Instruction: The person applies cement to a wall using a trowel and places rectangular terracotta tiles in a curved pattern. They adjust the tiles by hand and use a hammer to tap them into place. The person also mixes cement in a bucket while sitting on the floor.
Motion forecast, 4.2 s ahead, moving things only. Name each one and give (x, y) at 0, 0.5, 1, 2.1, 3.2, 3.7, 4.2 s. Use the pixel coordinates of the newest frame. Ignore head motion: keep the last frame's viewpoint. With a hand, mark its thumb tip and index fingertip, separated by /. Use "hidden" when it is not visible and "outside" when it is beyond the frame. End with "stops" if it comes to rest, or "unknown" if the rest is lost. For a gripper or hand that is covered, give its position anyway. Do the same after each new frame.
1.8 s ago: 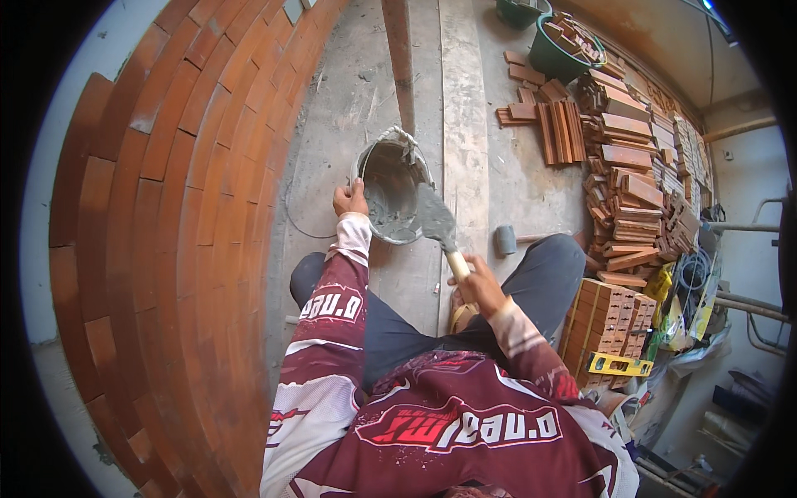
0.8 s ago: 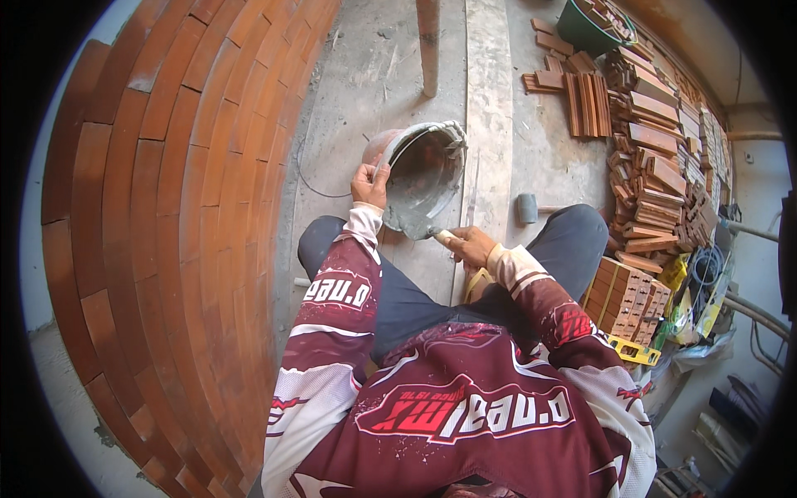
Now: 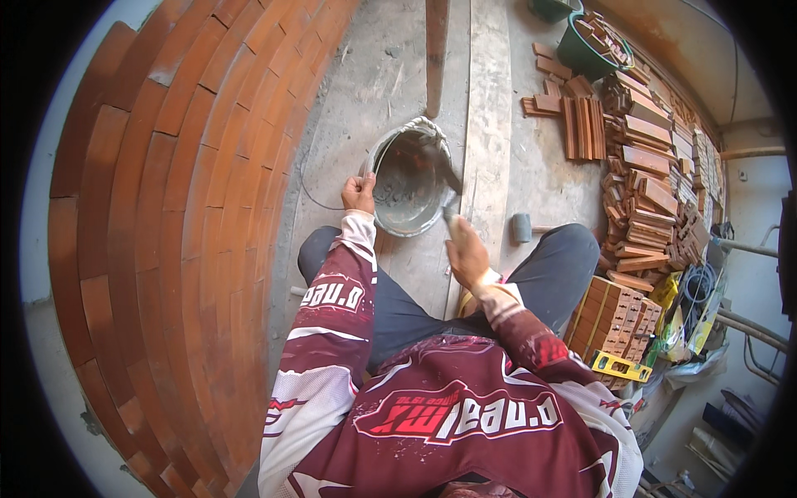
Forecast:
cement-coated bucket: (407, 178) (406, 185) (398, 182) (421, 185) (427, 193) (423, 193) (397, 181)
trowel with a wooden handle: (450, 204) (437, 184) (413, 158) (460, 186) (437, 228) (424, 226) (412, 163)
left hand: (366, 175)/(362, 189) (373, 178)/(370, 186) (362, 179)/(353, 168) (404, 171)/(398, 160) (416, 176)/(409, 174) (395, 183)/(392, 181) (357, 184)/(347, 164)
right hand: (446, 247)/(452, 222) (450, 212)/(445, 200) (413, 174)/(419, 175) (476, 211)/(464, 195) (446, 244)/(452, 234) (431, 239)/(436, 236) (404, 184)/(409, 185)

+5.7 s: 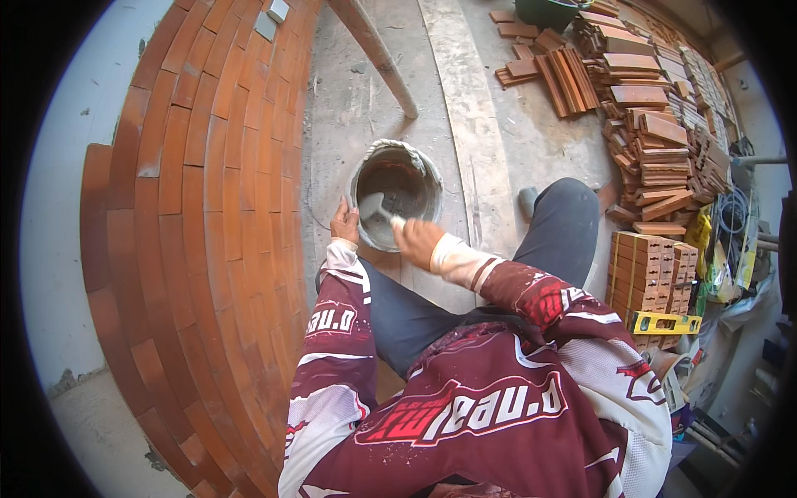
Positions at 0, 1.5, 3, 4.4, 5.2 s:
cement-coated bucket: (394, 195) (409, 202) (410, 203) (412, 207) (405, 200)
trowel with a wooden handle: (387, 215) (418, 194) (419, 223) (408, 235) (414, 217)
left hand: (359, 208)/(348, 195) (373, 215)/(361, 201) (381, 218)/(374, 204) (381, 223)/(377, 215) (375, 218)/(370, 212)
right hand: (418, 243)/(412, 233) (432, 223)/(428, 204) (443, 235)/(432, 217) (419, 240)/(420, 246) (437, 245)/(430, 226)

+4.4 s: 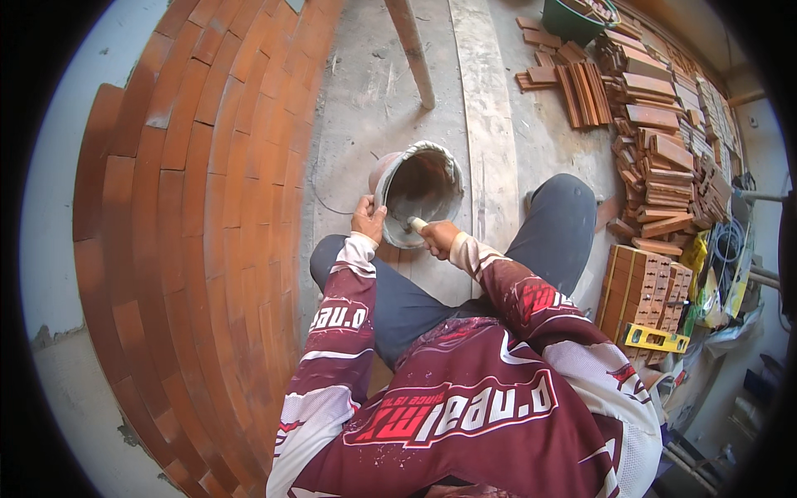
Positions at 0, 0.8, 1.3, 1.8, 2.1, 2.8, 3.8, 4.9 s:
cement-coated bucket: (417, 194) (410, 187) (418, 184) (422, 186) (418, 189) (424, 188) (436, 156) (365, 150)
trowel with a wooden handle: (410, 222) (418, 204) (429, 208) (442, 210) (435, 201) (446, 184) (433, 176) (386, 167)
left hand: (384, 206)/(380, 198) (378, 202)/(373, 195) (378, 199)/(374, 192) (389, 201)/(380, 192) (389, 198)/(382, 190) (399, 200)/(389, 199) (393, 176)/(392, 182) (338, 187)/(339, 194)
right hand: (421, 228)/(420, 234) (439, 234)/(433, 215) (442, 232)/(436, 215) (447, 235)/(441, 216) (447, 234)/(445, 214) (450, 201)/(453, 198) (423, 180)/(422, 191) (579, 118)/(589, 116)

